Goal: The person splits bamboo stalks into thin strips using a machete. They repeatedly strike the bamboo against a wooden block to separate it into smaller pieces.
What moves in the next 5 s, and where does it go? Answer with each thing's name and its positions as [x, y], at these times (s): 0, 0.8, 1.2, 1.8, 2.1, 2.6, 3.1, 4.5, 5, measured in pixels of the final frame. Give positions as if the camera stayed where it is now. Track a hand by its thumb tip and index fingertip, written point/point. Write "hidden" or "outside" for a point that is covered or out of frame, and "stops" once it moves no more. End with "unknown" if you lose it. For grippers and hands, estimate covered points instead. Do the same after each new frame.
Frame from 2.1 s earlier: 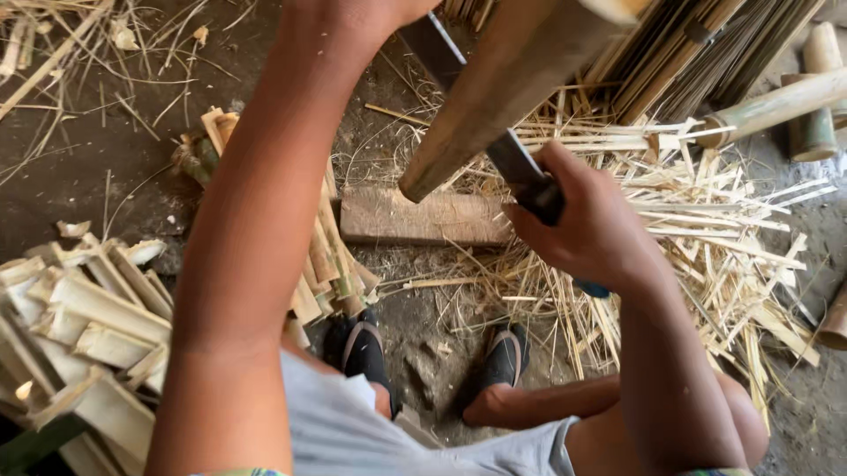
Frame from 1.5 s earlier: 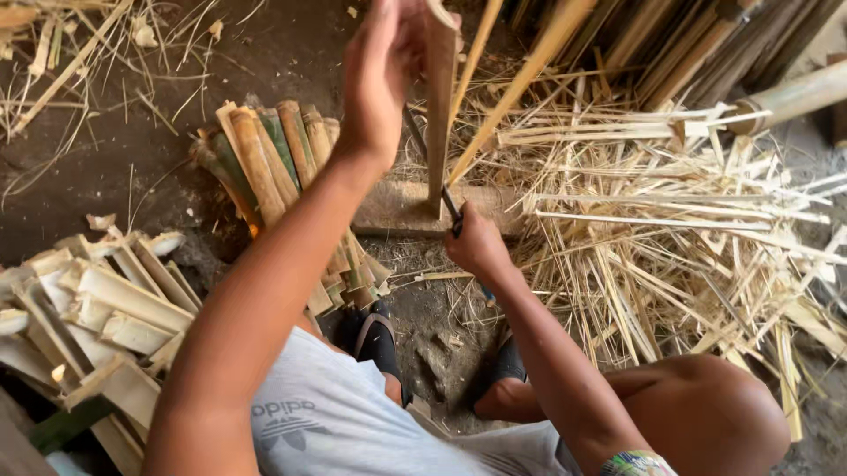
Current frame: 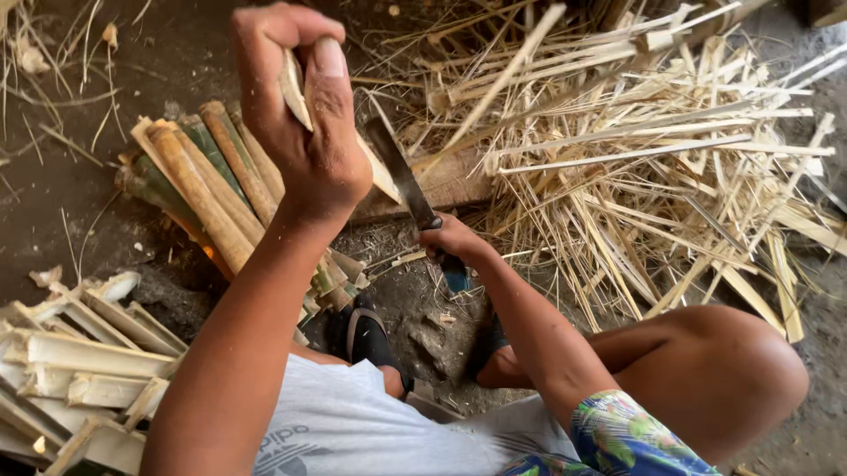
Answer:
machete: [408, 185] [417, 167] [434, 136] [462, 192] [424, 220] [340, 247] [330, 205] [427, 193] [325, 178]
split bamboo slat: [371, 159] [373, 147] [370, 138] [356, 170] [368, 199] [385, 197] [335, 174] [295, 137] [382, 159]
left hand: [315, 43]/[327, 38] [324, 50]/[323, 71] [313, 44]/[315, 60] [284, 118]/[282, 127] [322, 182]/[296, 165] [318, 205]/[283, 201] [246, 155]/[204, 127] [195, 91]/[199, 74] [286, 103]/[284, 134]
right hand: [419, 238]/[421, 226] [422, 224]/[432, 216] [420, 217]/[429, 213] [461, 251]/[468, 245] [446, 269]/[454, 263] [419, 313]/[428, 295] [414, 279]/[419, 259] [442, 253]/[449, 246] [404, 274]/[417, 262]

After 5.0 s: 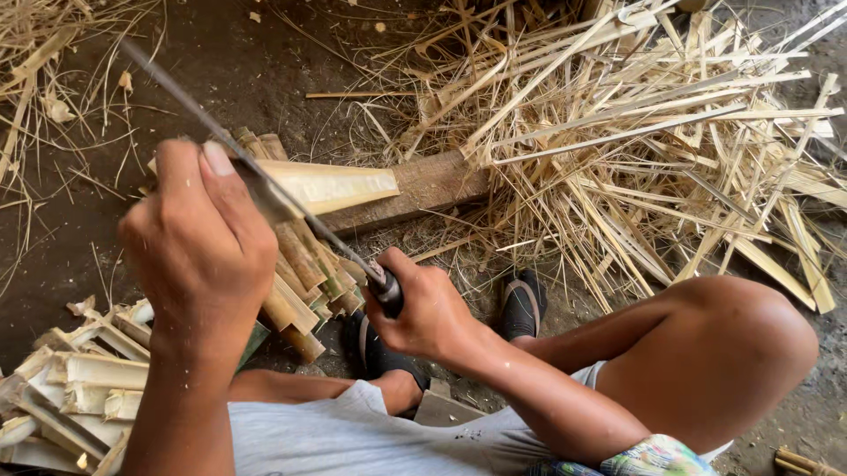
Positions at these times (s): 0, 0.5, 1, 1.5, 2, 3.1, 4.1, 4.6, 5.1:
machete: [291, 202] [411, 225] [331, 213] [410, 199] [417, 182] [398, 192] [330, 210] [365, 197] [409, 199]
split bamboo slat: [318, 186] [278, 179] [346, 210] [299, 200] [274, 183] [277, 196] [296, 187] [257, 172] [258, 168]
left hand: [204, 147]/[213, 174] [164, 134]/[168, 156] [274, 192]/[270, 224] [189, 176]/[210, 212] [130, 155]/[164, 196] [158, 195]/[156, 212] [219, 173]/[194, 165] [176, 161]/[136, 152] [173, 165]/[136, 155]
right hand: [381, 289]/[393, 275] [426, 261]/[432, 253] [409, 313]/[420, 300] [432, 260]/[436, 251] [443, 240]/[446, 233] [449, 246]/[453, 236] [389, 316]/[399, 300] [413, 271]/[420, 263] [449, 256]/[448, 248]

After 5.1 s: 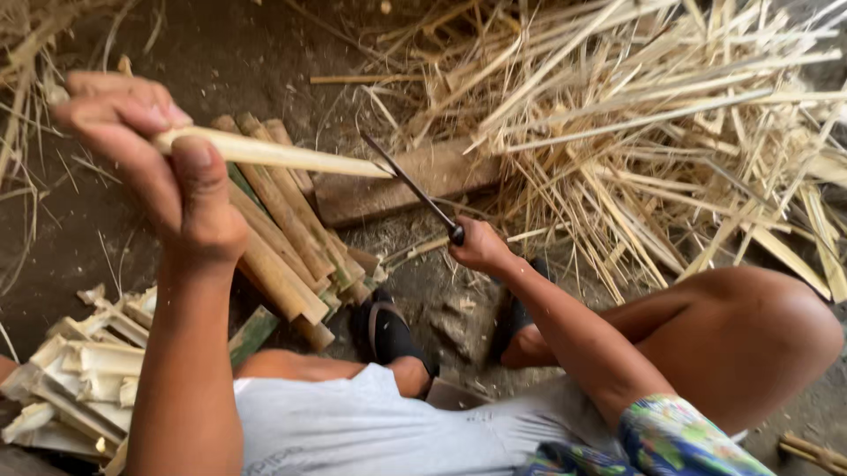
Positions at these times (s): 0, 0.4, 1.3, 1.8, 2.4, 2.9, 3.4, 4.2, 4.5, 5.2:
machete: [417, 192] [367, 174] [401, 187] [423, 197] [430, 217] [424, 219] [394, 199] [401, 168] [424, 169] [416, 161]
split bamboo slat: [278, 155] [297, 158] [260, 137] [315, 149] [324, 112] [269, 136] [251, 137] [238, 136] [266, 147] [272, 145]
left hand: [196, 150]/[158, 140] [268, 129]/[215, 127] [159, 70]/[141, 99] [180, 112]/[244, 124] [347, 133]/[332, 125] [242, 94]/[246, 98] [66, 95]/[143, 91] [71, 105]/[150, 118] [150, 123]/[212, 138] [166, 94]/[222, 114]
right hand: [457, 249]/[456, 241] [427, 274]/[435, 263] [428, 251]/[430, 245] [438, 257]/[448, 256] [433, 271]/[439, 262] [430, 253]/[438, 267] [398, 222]/[403, 231] [424, 213]/[442, 209] [521, 150]/[518, 137] [452, 212]/[443, 174]

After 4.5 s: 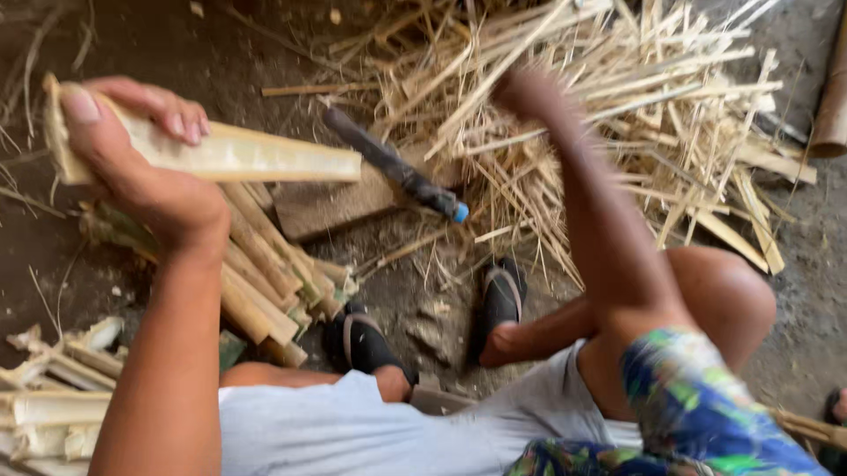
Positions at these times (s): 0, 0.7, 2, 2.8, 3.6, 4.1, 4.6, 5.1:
machete: [394, 165] [385, 159] [354, 206] [390, 195] [317, 195] [314, 206] [373, 209] [386, 196]
split bamboo slat: [225, 152] [231, 149] [210, 125] [214, 148] [195, 149] [182, 153] [182, 152] [214, 176]
left hand: [96, 135]/[167, 147] [110, 103]/[174, 121] [133, 97]/[21, 79] [125, 125]/[155, 115] [122, 115]/[120, 103] [116, 125]/[85, 110] [117, 129]/[80, 101] [138, 92]/[157, 107]
right hand: [487, 138]/[483, 125] [426, 205]/[413, 169] [376, 239]/[381, 243] [400, 218]/[408, 232] [374, 249]/[386, 260] [364, 260]/[373, 260] [396, 235]/[409, 243] [403, 232]/[414, 256]

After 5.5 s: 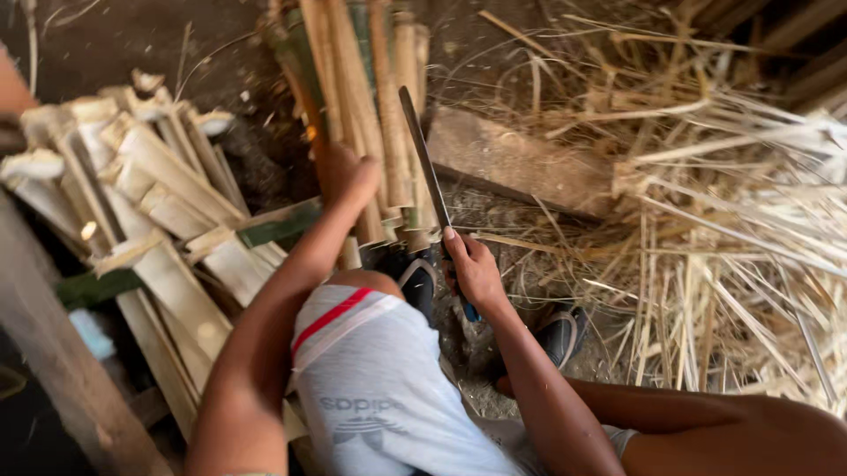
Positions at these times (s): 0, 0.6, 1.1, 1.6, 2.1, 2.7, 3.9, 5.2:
machete: [431, 185] [348, 198] [275, 244] [298, 256] [324, 206] [448, 164] [519, 170] [836, 107]
split bamboo slat: [355, 112] [642, 168] stops
split bamboo slat: [241, 275] [241, 275] [207, 336] [240, 314] [253, 263] [384, 78] outside [667, 179]
left hand: [367, 152]/[351, 145] [285, 231]/[275, 194] [278, 327]/[289, 315] [295, 334]/[293, 339] [311, 272]/[312, 270] [302, 78]/[317, 67] [587, 11]/outside [586, 201]/[582, 164]
right hand: [450, 229]/[445, 256] [388, 244]/[402, 260] [341, 273]/[354, 264] [357, 279]/[368, 266] [387, 257]/[400, 266] [460, 230]/[460, 244] [496, 220]/[507, 220] [745, 326]/[748, 294]

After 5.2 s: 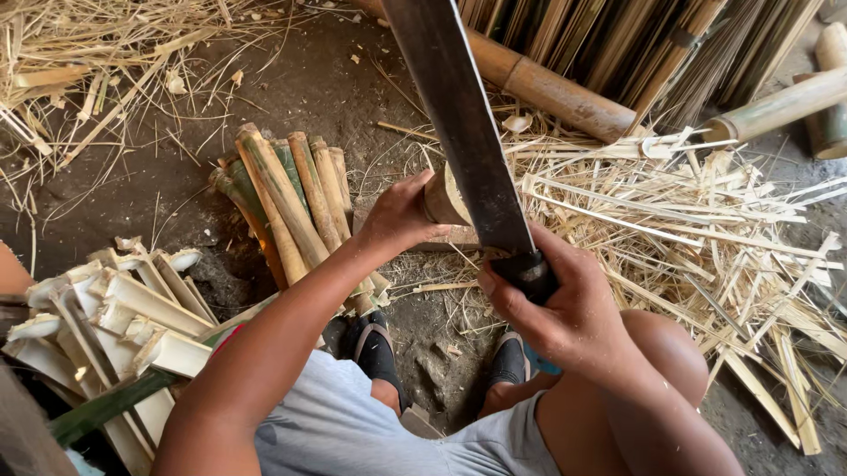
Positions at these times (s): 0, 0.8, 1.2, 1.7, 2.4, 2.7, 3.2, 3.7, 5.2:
machete: [463, 132] [478, 148] [475, 157] [475, 152] [482, 146] [537, 159] [506, 103] [439, 115] [408, 204]
split bamboo slat: [446, 198] [446, 196] [449, 186] [455, 186] [461, 179] [472, 171] [434, 154] [500, 105] [330, 99]
left hand: [450, 227]/[437, 201] [456, 221]/[438, 196] [452, 217]/[431, 192] [449, 211]/[430, 193] [447, 205]/[428, 187] [449, 212]/[418, 173] [400, 17]/[367, 48] [396, 9]/[382, 41] [342, 77]/[344, 65]
right hand: [486, 285]/[485, 261] [489, 286]/[494, 260] [483, 264]/[516, 247] [495, 273]/[528, 254] [494, 255]/[529, 240] [518, 260]/[549, 232] [555, 220]/[572, 194] [508, 213]/[515, 190] [403, 241]/[414, 238]

